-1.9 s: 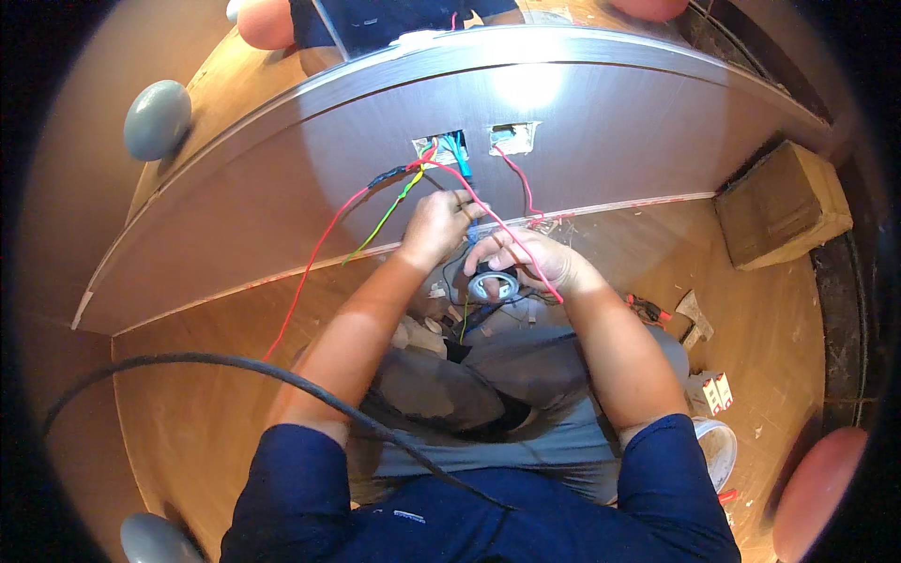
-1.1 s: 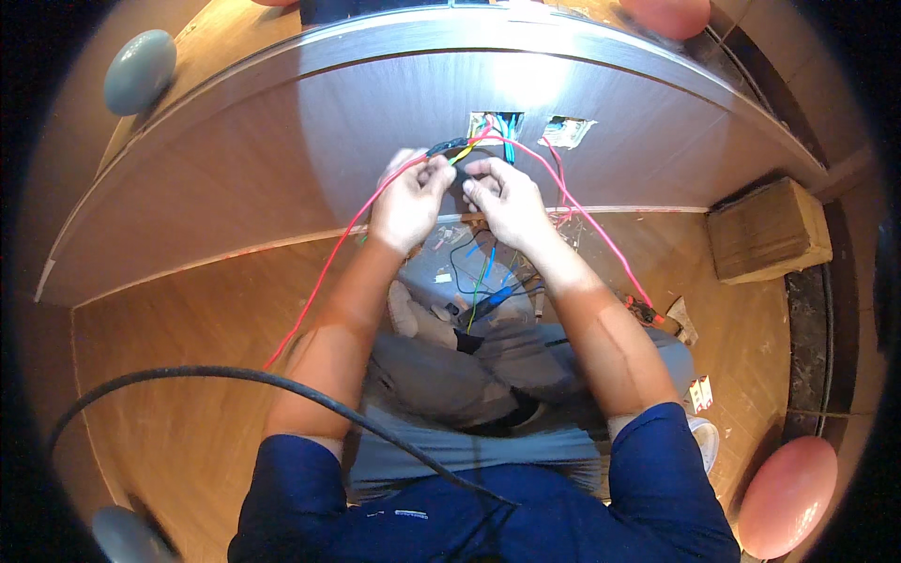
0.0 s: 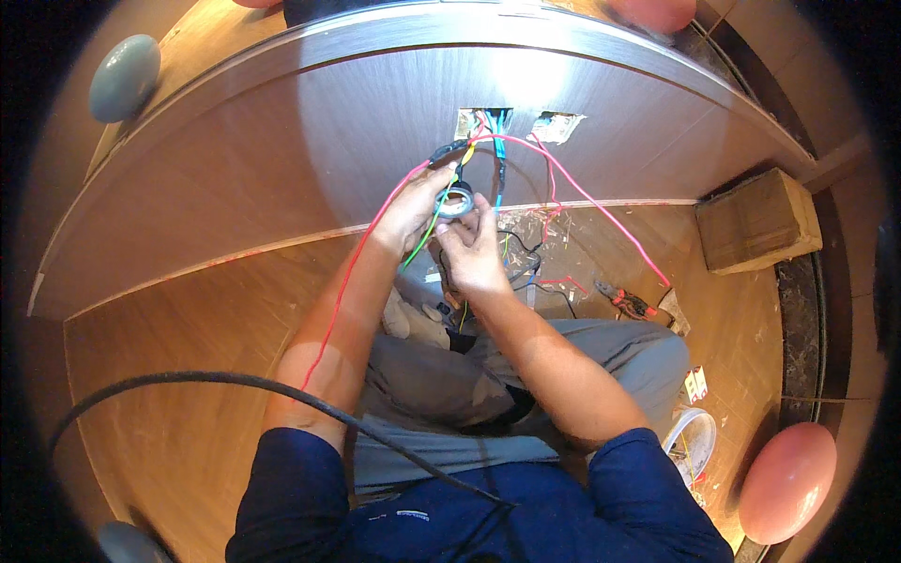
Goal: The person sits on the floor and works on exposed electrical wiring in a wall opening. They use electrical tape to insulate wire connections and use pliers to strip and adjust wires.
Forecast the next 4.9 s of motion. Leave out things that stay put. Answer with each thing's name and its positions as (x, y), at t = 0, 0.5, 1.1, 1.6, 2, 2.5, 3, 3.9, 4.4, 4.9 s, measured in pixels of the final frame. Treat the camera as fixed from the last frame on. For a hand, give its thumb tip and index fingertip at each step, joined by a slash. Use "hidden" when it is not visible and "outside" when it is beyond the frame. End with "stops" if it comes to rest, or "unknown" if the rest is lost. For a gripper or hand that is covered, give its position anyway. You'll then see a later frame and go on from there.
black electrical tape roll: (455, 203) (431, 183) (439, 187) (478, 192) (467, 189) (447, 188) (454, 196) (466, 209) (475, 202) (472, 205)
left hand: (452, 163)/(462, 171) (434, 156)/(434, 167) (433, 159)/(438, 174) (470, 169)/(480, 180) (422, 159)/(438, 167) (427, 162)/(442, 173) (432, 176)/(437, 183) (466, 173)/(468, 191) (455, 168)/(453, 164) (443, 174)/(438, 165)
right hand: (440, 223)/(470, 198) (434, 217)/(423, 231) (436, 224)/(428, 244) (430, 226)/(420, 240) (435, 229)/(429, 248) stops

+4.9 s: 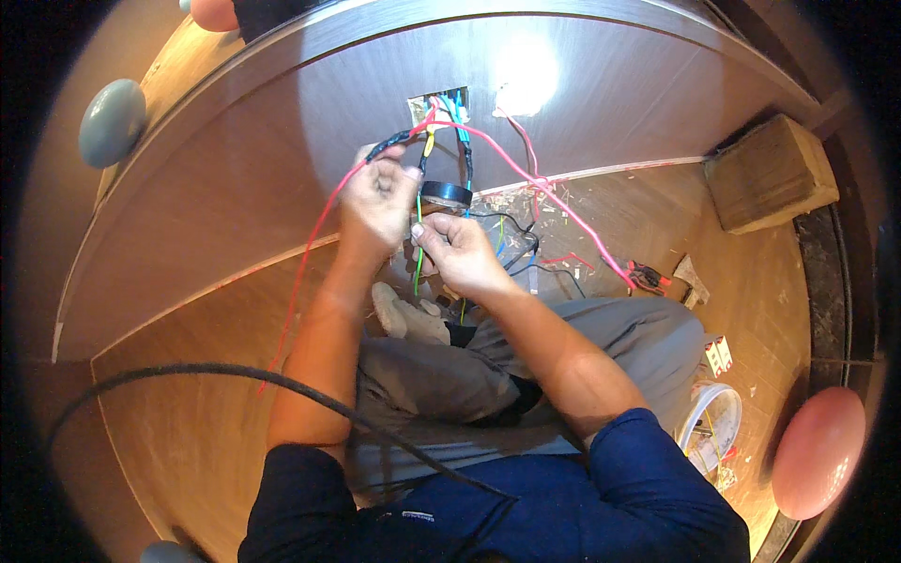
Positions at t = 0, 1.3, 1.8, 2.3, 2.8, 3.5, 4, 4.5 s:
black electrical tape roll: (446, 194) (452, 197) (394, 188) (446, 193) (436, 175) (413, 188) (443, 182) (393, 175)
left hand: (410, 168)/(405, 159) (426, 192)/(417, 158) (414, 195)/(398, 182) (449, 191)/(450, 186) (417, 175)/(412, 160) (424, 190)/(425, 192) (422, 169)/(416, 151) (407, 179)/(404, 169)

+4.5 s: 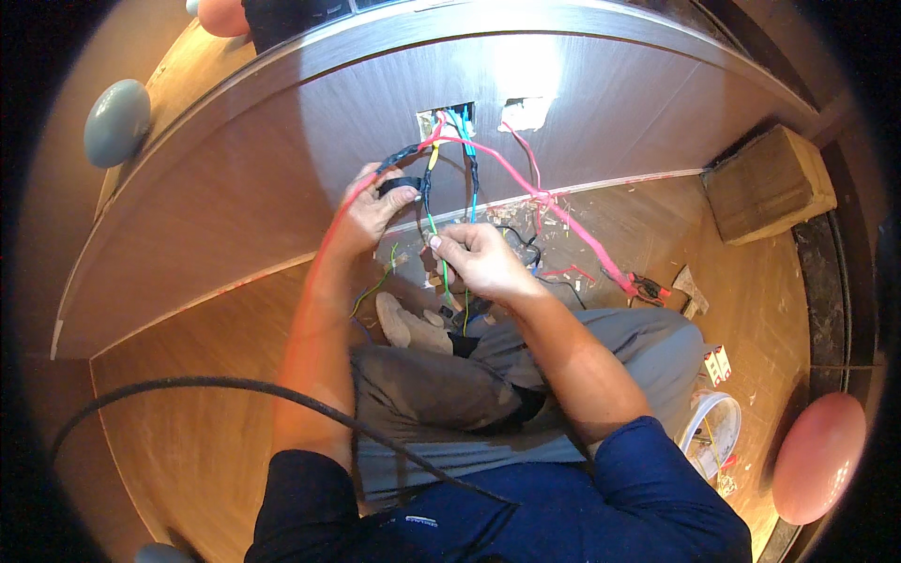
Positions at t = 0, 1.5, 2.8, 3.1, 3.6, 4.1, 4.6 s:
black electrical tape roll: (400, 187) (459, 179) (445, 214) (438, 216) (436, 210) (548, 236) (603, 252)
yellow-green wire: (431, 221) (420, 262) (428, 230) (435, 243) (419, 191) (420, 175) (405, 172)
left hand: (413, 191)/(410, 181) (447, 169)/(451, 165) (441, 196)/(445, 203) (415, 205)/(422, 201) (424, 196)/(433, 187) (414, 186)/(413, 176) (405, 187)/(397, 174)
right hand: (431, 242)/(428, 260) (415, 244)/(416, 263) (425, 246)/(430, 259) (429, 247)/(431, 262) (451, 203)/(453, 189) (421, 302)/(421, 292) (602, 262)/(601, 257)

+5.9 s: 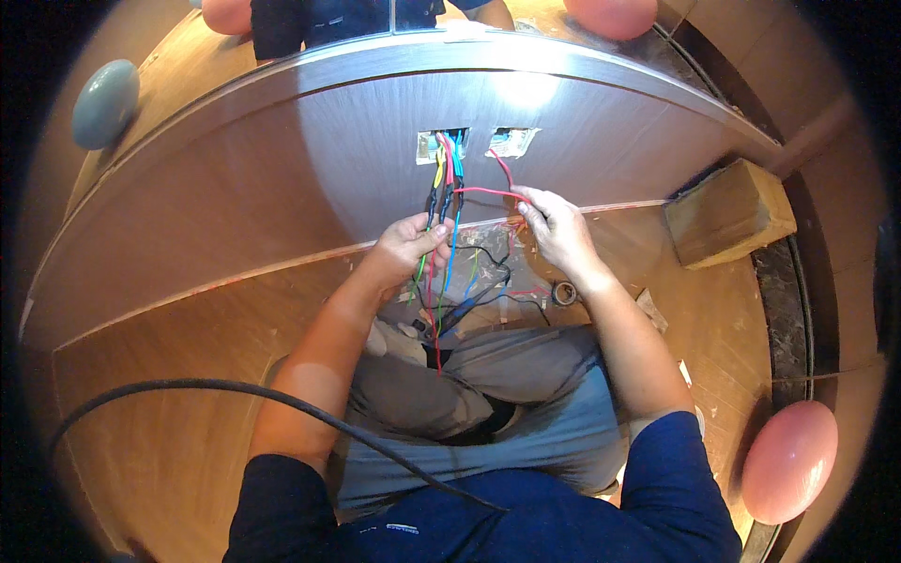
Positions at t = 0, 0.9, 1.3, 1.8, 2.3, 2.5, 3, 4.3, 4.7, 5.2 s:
yellow-green wire: (428, 222) (395, 192) (429, 154) (420, 180) (441, 225) (452, 226) (411, 267) (382, 230) stops
red wire: (503, 193) (507, 209) (543, 186) (543, 159) (500, 141) (500, 136) (497, 144) (475, 186) (464, 216) (465, 189)
long red wire with taped splice: (429, 281) (352, 300) (383, 350) (415, 268) (448, 193) (468, 313) (408, 297) (315, 157) stops
left hand: (446, 227)/(452, 229) (392, 208)/(390, 216) (460, 191)/(468, 170) (429, 179)/(428, 161) (449, 187)/(455, 183) (445, 190)/(451, 187) (449, 176)/(443, 185) (453, 182)/(455, 188) (435, 186)/(452, 196) (458, 177)/(451, 179)
right hand: (520, 209)/(518, 192) (537, 227)/(545, 228) (552, 190)/(563, 192) (582, 148)/(574, 138) (572, 130)/(561, 121) (578, 134)/(561, 124) (575, 143)/(554, 128) (477, 138)/(456, 149) (443, 162)/(456, 180) (459, 168)/(459, 184)

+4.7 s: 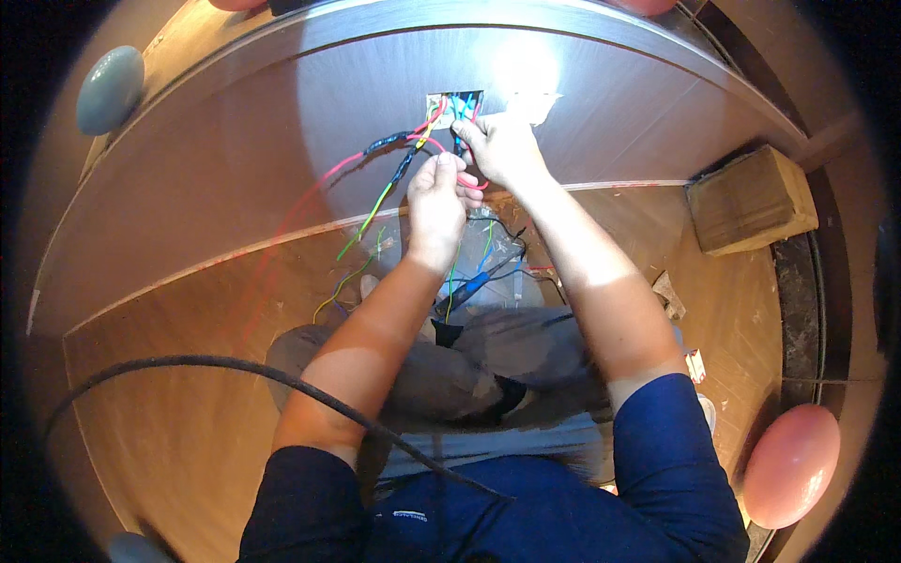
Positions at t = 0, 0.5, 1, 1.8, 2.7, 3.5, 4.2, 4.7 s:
red wire: (476, 186) (480, 156) (447, 159) hidden (405, 180) (428, 157) (454, 106) (458, 123)
left hand: (446, 153)/(465, 165) (471, 144)/(464, 146) (446, 137)/(446, 111) (441, 120)/(440, 99) (427, 121)/(407, 120) (434, 125)/(414, 126) (462, 123)/(435, 119) (469, 139)/(442, 115)
right hand: (455, 128)/(470, 148) (472, 135)/(473, 151) (452, 132)/(435, 127) (430, 124)/(416, 123) (410, 154)/(403, 176) (434, 134)/(431, 147) (454, 108)/(449, 115) (465, 136)/(449, 138)

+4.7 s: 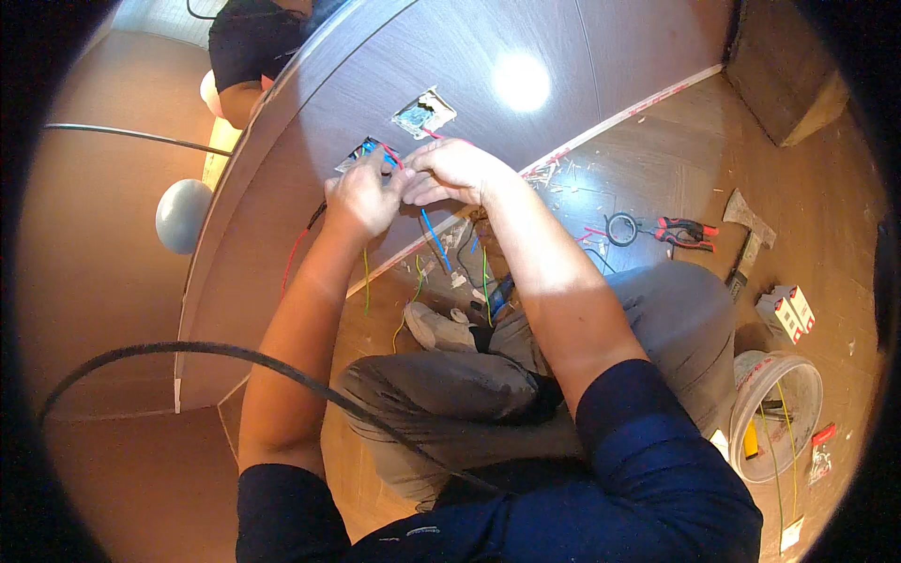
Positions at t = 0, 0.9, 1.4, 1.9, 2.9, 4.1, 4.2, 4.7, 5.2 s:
yellow-green wire: (366, 260) (366, 260) (366, 260) hidden hidden (406, 238) (405, 258) (398, 264) (363, 171)
red wire: (396, 158) (390, 155) (393, 158) (404, 146) (428, 121) (445, 118) (444, 117) (435, 107) (440, 132)
long red wire with taped splice: (293, 255) (293, 255) (293, 255) (293, 255) (293, 255) (441, 304) (448, 292) (445, 289) (486, 264)
left hand: (407, 168)/(384, 157) (381, 181)/(379, 181) (379, 185)/(377, 190) (375, 178)/(375, 179) (383, 170)/(381, 173) (398, 161)/(413, 158) (394, 162)/(404, 156) (393, 163)/(406, 154) (401, 154)/(403, 148)
right hand: (408, 165)/(398, 174) (424, 139)/(420, 118) (417, 134)/(400, 118) (414, 119)/(415, 119) (437, 126)/(455, 129) (464, 123)/(491, 137) (463, 127)/(486, 139) (435, 99)/(449, 132) (436, 125)/(437, 140)

